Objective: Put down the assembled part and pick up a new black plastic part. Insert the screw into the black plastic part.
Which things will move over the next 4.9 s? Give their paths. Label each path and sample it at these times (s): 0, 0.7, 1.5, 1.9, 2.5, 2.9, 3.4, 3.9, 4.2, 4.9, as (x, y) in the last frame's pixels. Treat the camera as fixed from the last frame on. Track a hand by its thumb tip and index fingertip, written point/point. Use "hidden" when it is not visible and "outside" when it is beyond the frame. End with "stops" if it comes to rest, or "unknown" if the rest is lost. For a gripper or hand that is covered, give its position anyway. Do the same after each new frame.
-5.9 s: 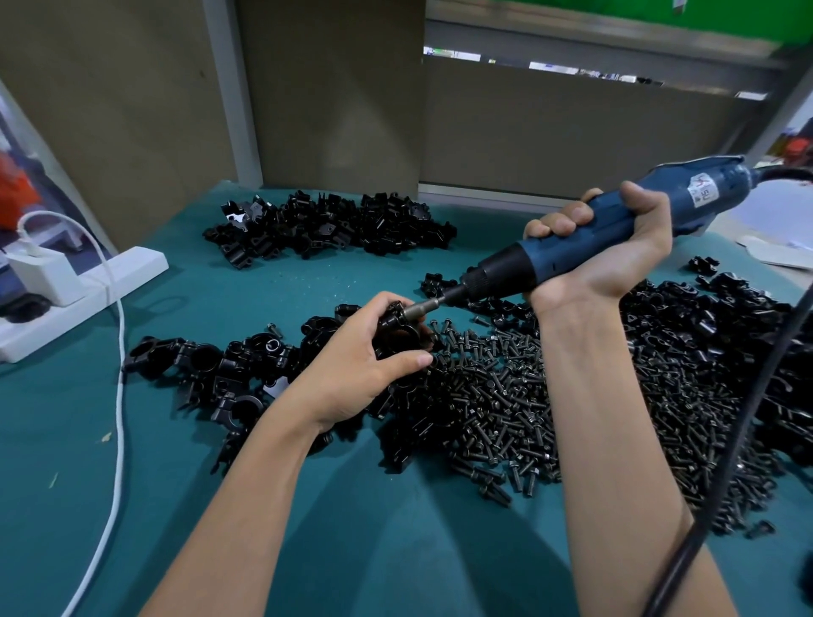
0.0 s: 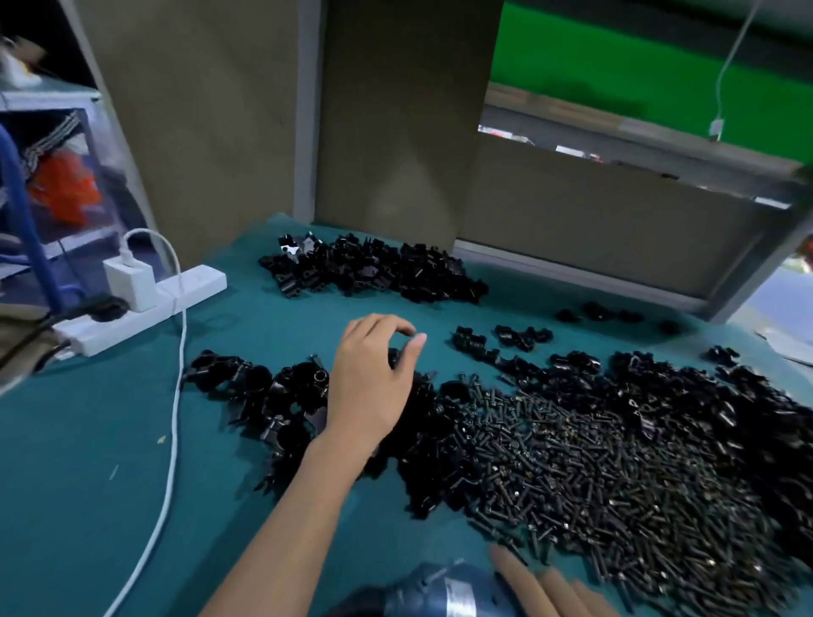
black plastic clamp body: hidden hidden hidden hidden (502, 381) (504, 383) (493, 384) (509, 404) (515, 396) (516, 404)
black plastic clamp cap: hidden hidden hidden hidden hidden hidden (567, 384) (567, 379) (533, 380) (526, 386)

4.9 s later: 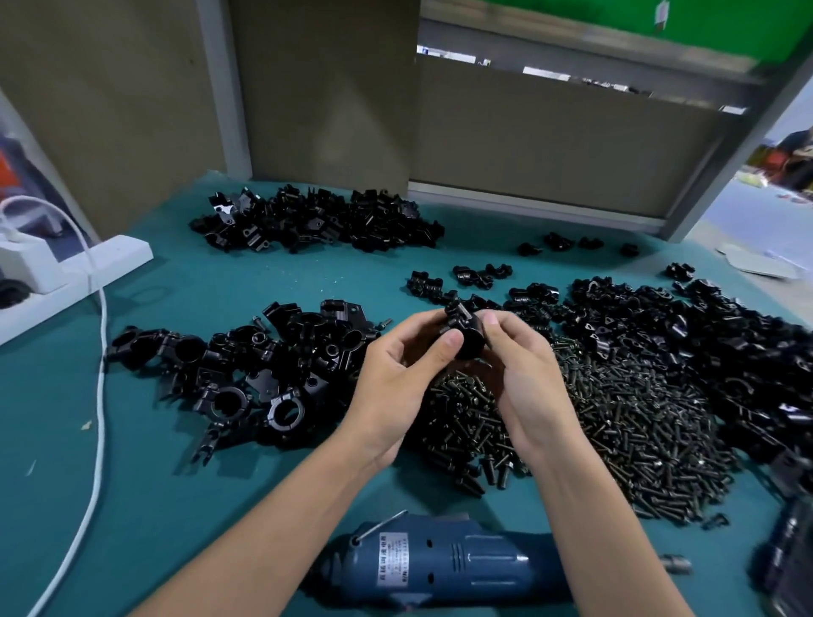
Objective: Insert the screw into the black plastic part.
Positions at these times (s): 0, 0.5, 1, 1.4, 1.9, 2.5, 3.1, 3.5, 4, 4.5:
black plastic clamp body: (456, 342) (438, 341) (441, 345) (448, 354) (447, 349) (426, 333) (434, 339) (446, 345) (441, 350) (446, 355)
black plastic clamp cap: (467, 323) (448, 321) (451, 327) (459, 335) (456, 330) (435, 316) (442, 322) (455, 328) (449, 333) (455, 340)
dark metal screw: hidden (570, 369) (574, 351) (481, 319) (485, 318) (427, 304) (433, 310) (443, 317) (440, 320) (453, 324)
dark metal screw: hidden hidden hidden hidden hidden (505, 375) (518, 339) (475, 321) (497, 316) (470, 327)
left hand: (461, 335)/(463, 313) (432, 323)/(443, 312) (439, 330)/(453, 325) (451, 339)/(458, 330) (446, 334)/(454, 324) (422, 320)/(430, 309) (430, 325)/(439, 318) (441, 334)/(449, 328) (439, 337)/(449, 330) (451, 346)/(459, 329)
right hand: (483, 317)/(455, 324) (576, 372)/(565, 365) (581, 343)/(583, 350) (494, 322)/(482, 303) (509, 308)/(497, 301) (507, 385)/(501, 363) (523, 344)/(498, 331) (478, 322)/(475, 305) (486, 319)/(489, 305) (471, 331)/(469, 317)

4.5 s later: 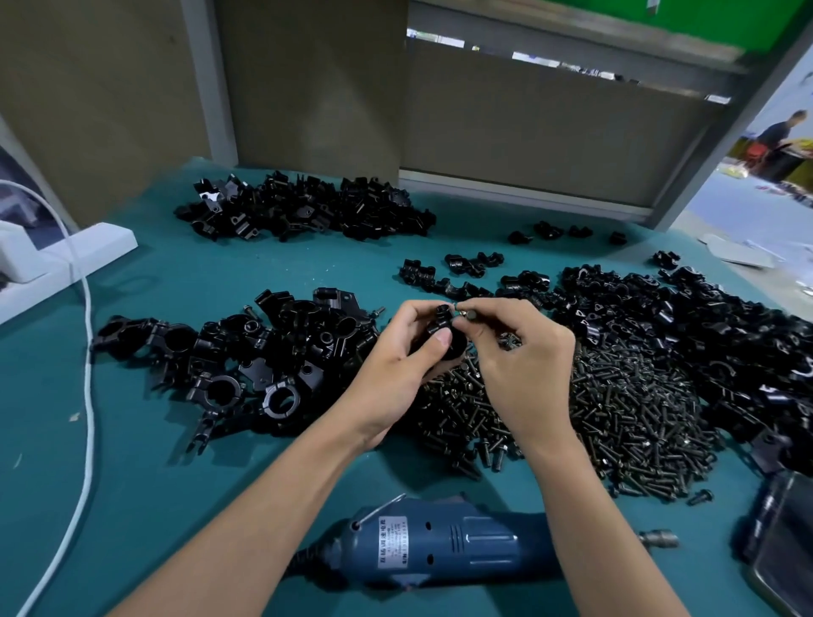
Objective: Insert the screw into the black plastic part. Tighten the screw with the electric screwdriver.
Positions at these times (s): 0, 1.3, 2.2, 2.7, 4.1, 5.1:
blue electric screwdriver: (475, 546) (475, 546) (604, 442) (629, 249) (575, 290) (576, 299)
black plastic clamp body: (441, 341) (421, 330) (369, 306) (349, 320) (354, 347) (356, 347)
black plastic clamp cap: (450, 326) (433, 317) (381, 292) (361, 308) (371, 342) (374, 344)
dark metal screw: (447, 310) (422, 303) (376, 283) (357, 298) (370, 332) (368, 333)
dark metal screw: (465, 313) (451, 324) (401, 310) (377, 327) hidden hidden
left hand: (445, 332)/(454, 315) (446, 337)/(442, 305) (413, 325)/(399, 283) (385, 342)/(383, 299) (384, 376)/(391, 330) (386, 376)/(390, 338)
right hand: (465, 317)/(463, 302) (468, 319)/(458, 309) (556, 399)/(575, 343) (610, 209)/(620, 221) (568, 255)/(568, 269) (570, 262)/(569, 283)

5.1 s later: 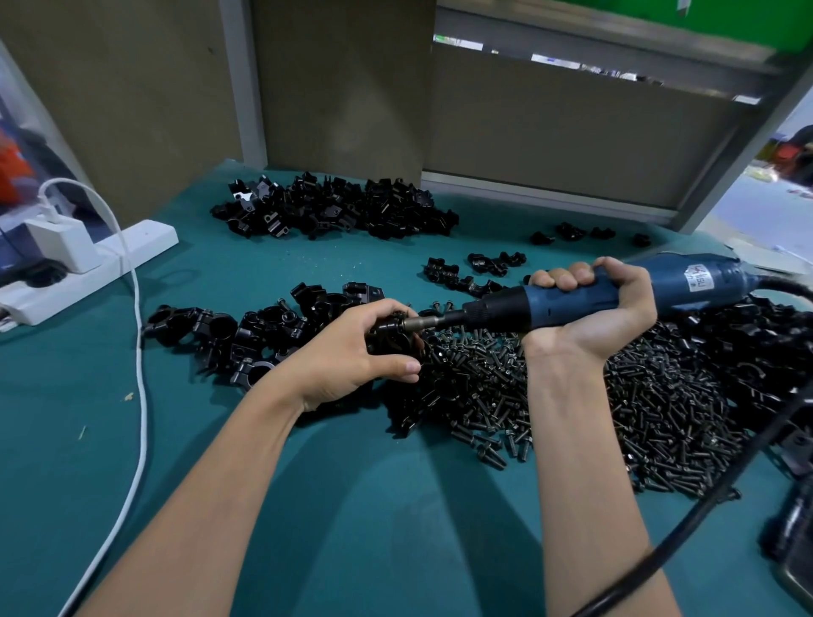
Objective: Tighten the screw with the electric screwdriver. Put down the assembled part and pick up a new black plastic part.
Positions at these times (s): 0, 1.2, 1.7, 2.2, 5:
blue electric screwdriver: (606, 293) (632, 285) (635, 293) (637, 300) (761, 291)
black plastic clamp body: (389, 337) (395, 341) (387, 330) (391, 336) (392, 376)
black plastic clamp cap: (405, 335) (410, 338) (404, 323) (407, 332) (407, 374)
dark metal screw: (400, 324) (398, 328) (396, 308) (398, 320) hidden
left hand: (417, 365)/(421, 330) (427, 372)/(428, 338) (425, 360)/(421, 315) (426, 370)/(424, 327) (406, 410)/(415, 362)
right hand: (599, 257)/(600, 276) (619, 258)/(606, 246) unknown

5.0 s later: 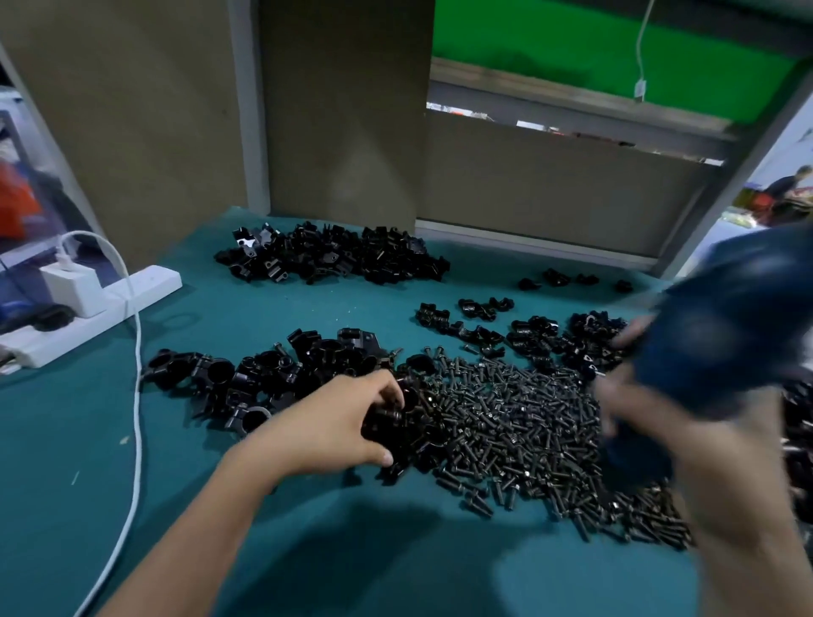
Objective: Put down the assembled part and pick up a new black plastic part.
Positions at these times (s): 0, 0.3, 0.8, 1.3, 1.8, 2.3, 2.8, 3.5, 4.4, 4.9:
blue electric screwdriver: (699, 356) hidden hidden hidden hidden hidden (467, 550) stops
black plastic clamp body: (382, 421) (371, 438) (350, 469) (350, 469) (350, 469) (350, 469) (350, 469) (350, 469) hidden hidden
black plastic clamp cap: (398, 419) (391, 430) (381, 448) (381, 448) (381, 448) (381, 448) (381, 448) hidden hidden hidden
black plastic clamp body: hidden hidden hidden hidden hidden hidden (398, 333) (408, 345) (403, 345) (399, 361)
black plastic clamp cap: hidden hidden hidden hidden hidden hidden hidden (480, 309) (428, 304) (414, 337)

